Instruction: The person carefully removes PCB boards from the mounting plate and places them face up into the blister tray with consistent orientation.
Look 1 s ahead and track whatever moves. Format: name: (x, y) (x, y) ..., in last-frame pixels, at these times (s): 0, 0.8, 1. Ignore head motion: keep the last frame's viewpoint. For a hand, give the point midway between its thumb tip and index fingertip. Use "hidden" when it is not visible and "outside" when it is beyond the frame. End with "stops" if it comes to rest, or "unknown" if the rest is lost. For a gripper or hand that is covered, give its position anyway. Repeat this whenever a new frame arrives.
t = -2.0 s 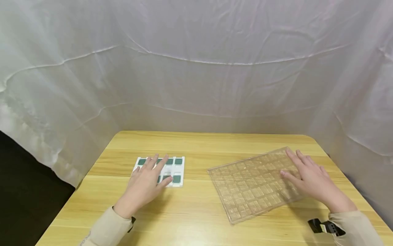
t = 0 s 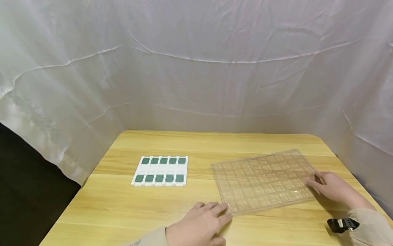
left hand: (232, 229) (215, 211) unknown
right hand: (310, 177) (312, 192) unknown

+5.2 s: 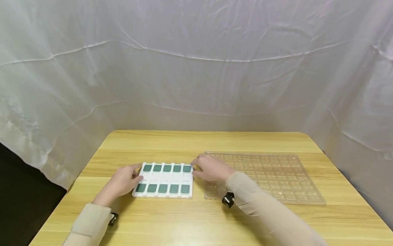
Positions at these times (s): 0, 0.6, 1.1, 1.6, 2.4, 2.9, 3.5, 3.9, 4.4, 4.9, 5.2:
small green PCB board: (187, 168) (187, 169) (188, 169) (188, 169) (188, 169) (188, 167) (192, 162) (198, 160) (207, 156) (210, 155) (210, 156)
right hand: (192, 169) (189, 170) (188, 170) (187, 171) (188, 171) (188, 169) (192, 167) (198, 164) (207, 160) (211, 158) (212, 158)

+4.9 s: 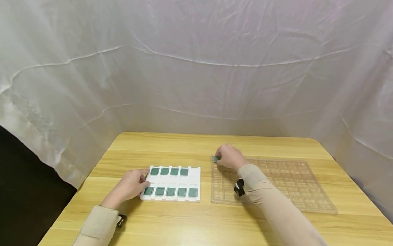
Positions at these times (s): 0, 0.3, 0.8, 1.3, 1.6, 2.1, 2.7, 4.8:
right hand: (218, 162) (218, 162) (218, 162) (217, 161) (217, 162) (217, 163) (214, 163) (183, 173)

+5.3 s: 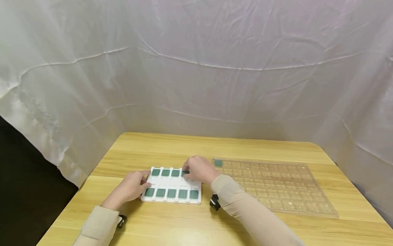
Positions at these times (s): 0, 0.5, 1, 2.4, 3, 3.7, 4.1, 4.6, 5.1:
small green PCB board: (185, 173) (185, 173) (185, 173) (185, 172) (187, 171) (195, 167) (202, 164) (210, 162) (218, 161)
right hand: (185, 175) (185, 175) (185, 175) (185, 175) (186, 173) (195, 171) (202, 168) (209, 166) (218, 163)

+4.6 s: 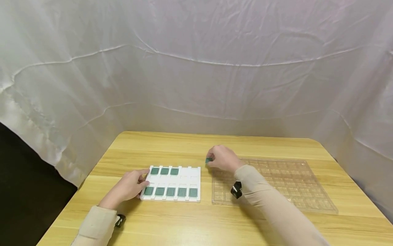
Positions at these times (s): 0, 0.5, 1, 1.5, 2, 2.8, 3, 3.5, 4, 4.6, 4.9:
small green PCB board: (209, 160) (217, 159) (224, 160) (226, 160) (226, 160) (226, 159) (225, 160) (226, 160) (226, 161) hidden hidden
right hand: (208, 164) (217, 161) (224, 161) (226, 162) (226, 162) (223, 161) (223, 161) (223, 161) (223, 162) (213, 161) (201, 164)

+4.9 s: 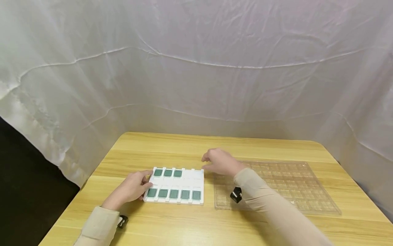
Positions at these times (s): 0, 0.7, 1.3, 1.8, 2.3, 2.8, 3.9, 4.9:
right hand: (203, 165) (186, 170) (178, 174) stops

